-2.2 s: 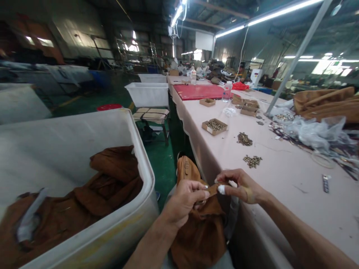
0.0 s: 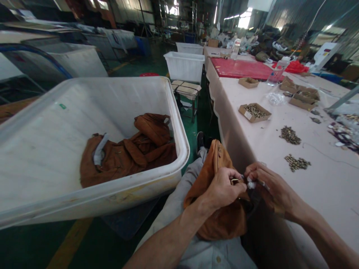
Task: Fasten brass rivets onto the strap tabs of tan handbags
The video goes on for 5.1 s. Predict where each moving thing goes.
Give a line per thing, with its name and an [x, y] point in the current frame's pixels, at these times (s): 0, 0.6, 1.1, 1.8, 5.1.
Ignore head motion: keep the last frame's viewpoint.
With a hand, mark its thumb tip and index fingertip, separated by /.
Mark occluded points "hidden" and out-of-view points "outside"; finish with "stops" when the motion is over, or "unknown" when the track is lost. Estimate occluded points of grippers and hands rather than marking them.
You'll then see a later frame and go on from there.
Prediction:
tan handbag with white-wrapped handle: [219, 202] [217, 196] [218, 193] [218, 204] outside
brass rivet cap: [247, 180] [247, 184] [249, 188] hidden hidden
left hand: [247, 189]/[246, 187] [246, 195]/[245, 187] [244, 198]/[247, 190] [240, 189]/[238, 183] [123, 173]/[103, 145]
right hand: [256, 183]/[253, 185] [254, 184]/[255, 186] [257, 195]/[255, 190] [259, 192]/[255, 182] [334, 183]/[312, 179]

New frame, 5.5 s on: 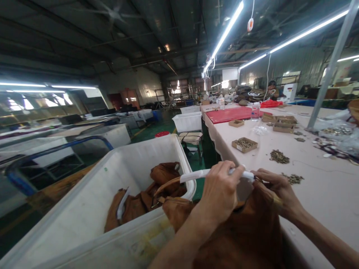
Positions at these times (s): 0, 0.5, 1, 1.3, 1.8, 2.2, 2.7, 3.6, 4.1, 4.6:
tan handbag with white-wrapped handle: [233, 232] [234, 235] [231, 234] [232, 235] [233, 233] [235, 227] [232, 209] [217, 196] [215, 197] [215, 211]
left hand: [236, 181]/[245, 172] [245, 194]/[243, 190] [229, 192]/[227, 194] [237, 190]/[236, 187] [242, 194]/[244, 193] [243, 188]/[243, 189] [240, 180]/[239, 185] [233, 182]/[235, 184] [234, 181]/[234, 185] [235, 185]/[235, 188]
right hand: [253, 184]/[247, 180] [253, 190]/[252, 199] [252, 189]/[256, 202] [252, 187]/[257, 200] [253, 191]/[256, 203] [251, 186]/[252, 198] [280, 167]/[281, 168] [265, 153]/[269, 153] [268, 156]/[272, 156] [263, 160]/[263, 159]

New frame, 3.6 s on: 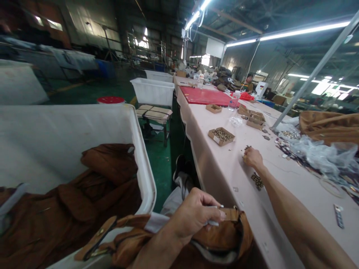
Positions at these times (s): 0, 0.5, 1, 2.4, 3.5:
tan handbag with white-wrapped handle: [196, 247] [193, 250] outside outside outside
brass rivet post: hidden hidden [243, 163] [228, 208] [233, 217]
right hand: [242, 155]/[246, 155] [246, 158]/[249, 158] [245, 166]/[245, 164] [232, 216]/[234, 209] [236, 222]/[234, 215]

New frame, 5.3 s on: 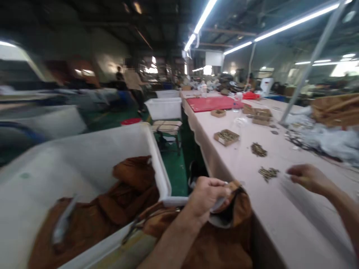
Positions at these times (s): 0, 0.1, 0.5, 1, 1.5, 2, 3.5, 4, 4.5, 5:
tan handbag with white-wrapped handle: [210, 235] [218, 234] [216, 233] [211, 251] [211, 254] [211, 257] [213, 259] [214, 262] [213, 268] outside
brass rivet cap: hidden hidden hidden [279, 179] [243, 191] [246, 193] [243, 199] [243, 199] [245, 196] hidden
left hand: [240, 197]/[236, 195] [240, 191]/[237, 192] [240, 189]/[237, 191] [240, 200]/[240, 198] [241, 201]/[241, 198] [244, 203]/[244, 201] [245, 210]/[240, 200] [249, 208]/[241, 200] [241, 209]/[241, 196] [241, 213]/[240, 201]

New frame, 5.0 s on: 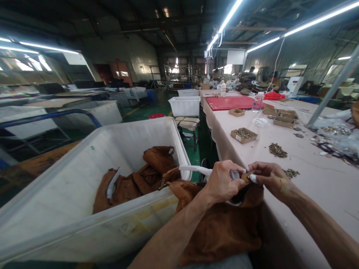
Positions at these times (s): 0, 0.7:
tan handbag with white-wrapped handle: [220, 224] [228, 206]
left hand: [248, 182]/[248, 175] [217, 209]/[219, 177]
right hand: [251, 180]/[248, 173] [251, 171]/[252, 169]

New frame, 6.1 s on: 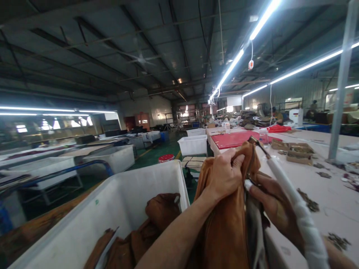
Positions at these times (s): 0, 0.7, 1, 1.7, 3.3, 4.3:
tan handbag with white-wrapped handle: [230, 217] [220, 233] outside outside [243, 257] outside
left hand: [244, 156]/[245, 158] [257, 180]/[258, 198] [298, 229]/[281, 265] [259, 237]/[255, 241] [248, 236]/[255, 252] [252, 239]/[254, 260]
right hand: [245, 192]/[239, 184] [286, 194]/[273, 180] [339, 219]/[324, 210] [276, 237]/[273, 243] unknown

